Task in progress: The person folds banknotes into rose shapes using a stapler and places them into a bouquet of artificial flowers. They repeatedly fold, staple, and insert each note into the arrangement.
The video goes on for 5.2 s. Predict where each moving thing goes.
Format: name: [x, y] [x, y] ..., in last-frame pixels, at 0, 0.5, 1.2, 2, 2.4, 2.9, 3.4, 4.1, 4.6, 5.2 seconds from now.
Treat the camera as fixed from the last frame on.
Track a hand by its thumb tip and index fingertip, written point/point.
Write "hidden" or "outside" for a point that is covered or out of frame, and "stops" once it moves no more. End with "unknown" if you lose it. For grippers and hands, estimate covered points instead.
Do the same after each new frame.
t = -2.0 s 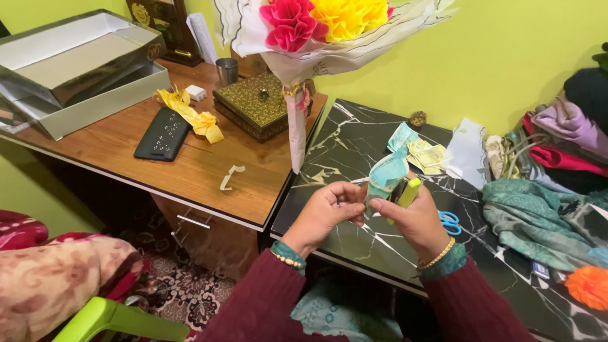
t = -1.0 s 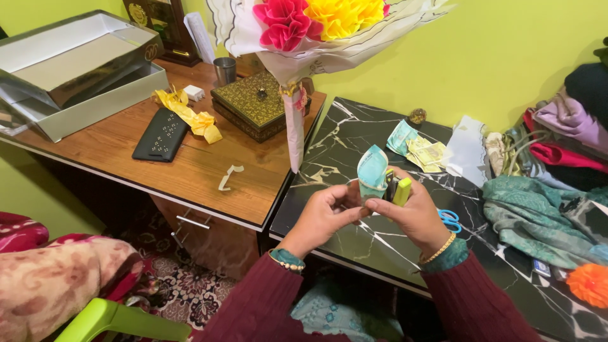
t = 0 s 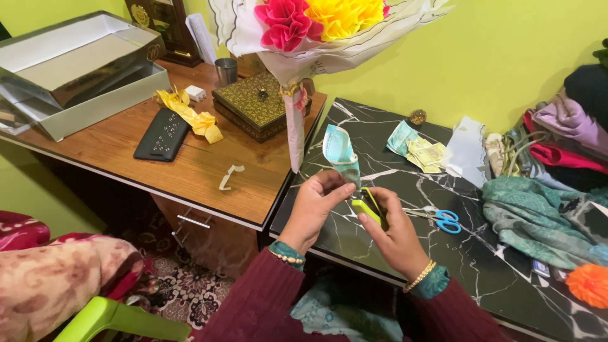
teal 50-rupee banknote rolled into a cone: [340, 152] [340, 154] [348, 177] [346, 209] [355, 179] [339, 171] [323, 147] [364, 173] [364, 181] [351, 162]
lime green stapler: [368, 208] [376, 205] [391, 201] [396, 222] [414, 199] [416, 189] [392, 187] [399, 172] [397, 171] [393, 175]
left hand: [351, 188]/[348, 180] [350, 189]/[349, 184] [326, 182]/[328, 168] [311, 191]/[319, 184] [327, 200]/[330, 189] [313, 191]/[316, 182] [313, 179]/[317, 173] [343, 198]/[342, 187] [338, 197]/[336, 186] [336, 192]/[335, 188]
right hand: [362, 218]/[369, 192] [368, 213]/[374, 189] [382, 209]/[386, 182] [383, 234]/[395, 199] [409, 207]/[416, 180] [408, 199]/[418, 172] [395, 201]/[394, 179] [371, 171]/[381, 178] [371, 185]/[385, 171] [363, 185]/[378, 173]

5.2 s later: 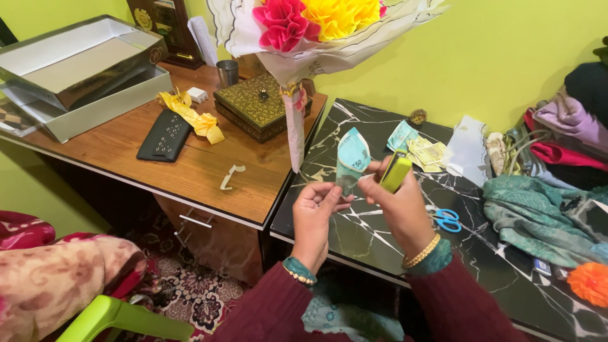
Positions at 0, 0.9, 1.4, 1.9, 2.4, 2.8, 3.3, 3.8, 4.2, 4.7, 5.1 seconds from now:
teal 50-rupee banknote rolled into a cone: [352, 160] [364, 172] [374, 181] [382, 188] [386, 184] [387, 186] [393, 184] [392, 182] [401, 157] [411, 154] [412, 152]
lime green stapler: [394, 172] [389, 193] [391, 196] [401, 201] [399, 199] [402, 200] [408, 198] [406, 197] [416, 172] [427, 167] [425, 170]
left hand: [337, 190]/[336, 186] [346, 201]/[350, 201] [346, 201]/[348, 203] [351, 203]/[360, 204] [352, 195]/[355, 195] [353, 198]/[347, 189] [366, 215]/[363, 196] [364, 206]/[362, 189] [373, 179]/[371, 171] [375, 162]/[388, 164] [383, 168]/[384, 158]
right hand: [364, 182]/[379, 171] [359, 211]/[373, 183] [360, 216]/[368, 177] [366, 223]/[367, 188] [364, 215]/[366, 182] [368, 218]/[367, 188] [373, 211]/[374, 182] [371, 209]/[371, 178] [383, 175]/[381, 157] [395, 169]/[397, 151] [396, 174]/[397, 154]

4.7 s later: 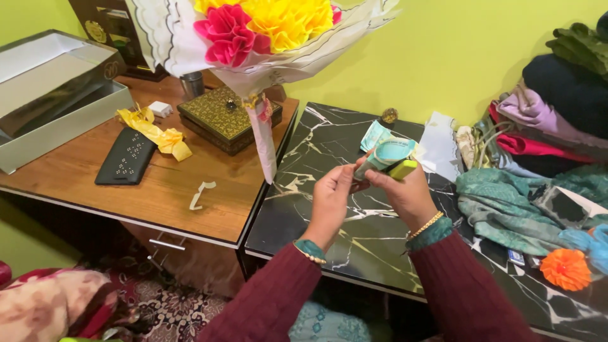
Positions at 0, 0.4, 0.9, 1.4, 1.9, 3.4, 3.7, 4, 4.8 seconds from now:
teal 50-rupee banknote rolled into a cone: [386, 157] [387, 154] [377, 152] [382, 150] [379, 152] [374, 152] [369, 151] [365, 155] [361, 152]
left hand: [350, 168]/[364, 168] [360, 173]/[360, 162] [362, 181]/[353, 160] [362, 178]/[363, 170] [361, 176]/[368, 180] [358, 179]/[363, 176] [356, 179]/[358, 171] [354, 179]/[357, 168] [359, 177]/[355, 159]
right hand: [370, 175]/[371, 156] [372, 179]/[372, 157] [364, 184]/[376, 151] [364, 176]/[386, 153] [361, 179]/[375, 155] [370, 186]/[375, 157] [367, 185]/[373, 157] [369, 181]/[385, 162] [372, 176]/[377, 165]

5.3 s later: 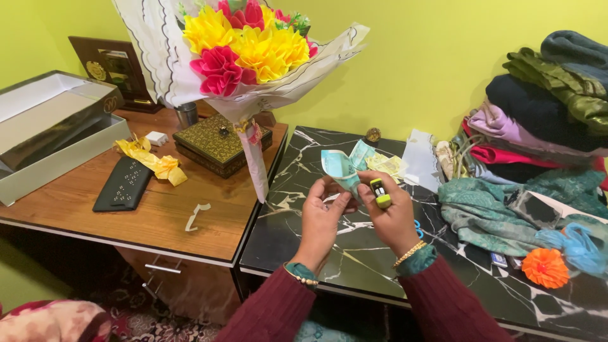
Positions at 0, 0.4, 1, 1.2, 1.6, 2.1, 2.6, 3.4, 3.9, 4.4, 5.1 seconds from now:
teal 50-rupee banknote rolled into a cone: [340, 171] [340, 179] [337, 182] [346, 183] [347, 183] [346, 171] [348, 173] [374, 140] [409, 111] [426, 103] [417, 97]
lime green stapler: [380, 194] [382, 195] [378, 206] [371, 211] [376, 207] [376, 205] [372, 209] [398, 181] [444, 135] [444, 107] [428, 111]
left hand: [348, 193]/[343, 177] [353, 201]/[350, 181] [348, 200]/[344, 188] [348, 204]/[348, 192] [349, 206]/[350, 190] [347, 193]/[343, 189] [351, 196]/[344, 196] [383, 164]/[372, 157] [399, 132]/[397, 133] [409, 125]/[409, 129] [408, 116]/[399, 107]
right hand: [361, 188]/[361, 176] [363, 189]/[362, 179] [357, 211]/[363, 192] [355, 215]/[360, 196] [358, 213]/[358, 203] [355, 206]/[362, 198] [356, 208]/[361, 193] [387, 179]/[394, 164] [428, 126]/[421, 127] [431, 113]/[411, 107] [408, 122]/[398, 107]

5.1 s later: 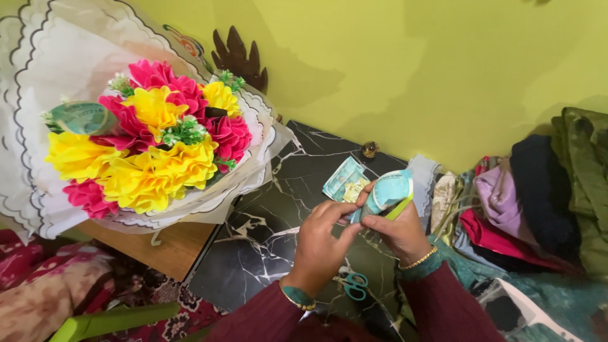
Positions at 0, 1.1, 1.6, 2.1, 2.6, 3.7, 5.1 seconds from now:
teal 50-rupee banknote rolled into a cone: [387, 194] [349, 199] [367, 222] [314, 184] [308, 187] [385, 226] [350, 201]
lime green stapler: [398, 209] [370, 214] [368, 212] [366, 211] [352, 218] hidden [349, 220]
left hand: [360, 226]/[355, 209] [328, 226]/[320, 216] [331, 231]/[329, 224] [334, 210]/[326, 208] [330, 207]/[329, 200] [351, 232]/[354, 218] [332, 221]/[331, 209]
right hand: [367, 220]/[369, 189] [339, 218]/[343, 203] [341, 224]/[346, 215] [362, 221]/[361, 201] [349, 228]/[346, 205] [369, 227]/[364, 211] [353, 227]/[345, 211]

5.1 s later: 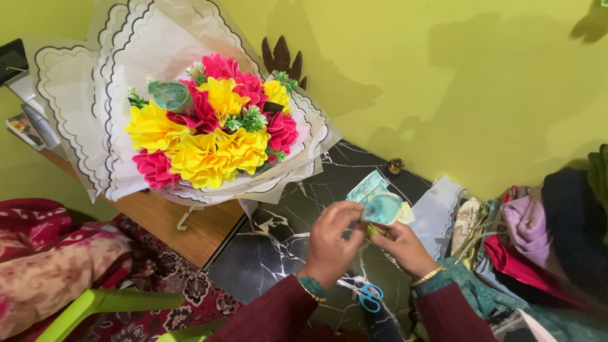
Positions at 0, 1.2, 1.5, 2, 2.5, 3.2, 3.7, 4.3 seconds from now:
teal 50-rupee banknote rolled into a cone: [381, 209] [371, 200] [366, 97] [295, 52] [297, 84] [287, 106] [270, 124] [269, 116]
lime green stapler: [371, 230] [363, 247] stops
left hand: [361, 226]/[362, 214] [334, 234]/[329, 223] [246, 178]/[245, 157] [270, 162]/[252, 119] [271, 179]/[257, 131] [261, 181]/[256, 144] [261, 180]/[255, 146] [259, 166]/[249, 130]
right hand: [374, 237]/[367, 220] [358, 215]/[363, 195] [346, 122]/[350, 102] [285, 73]/[285, 55] [291, 102]/[286, 84] [284, 123]/[271, 108] [277, 135]/[250, 125] [272, 116]/[265, 108]

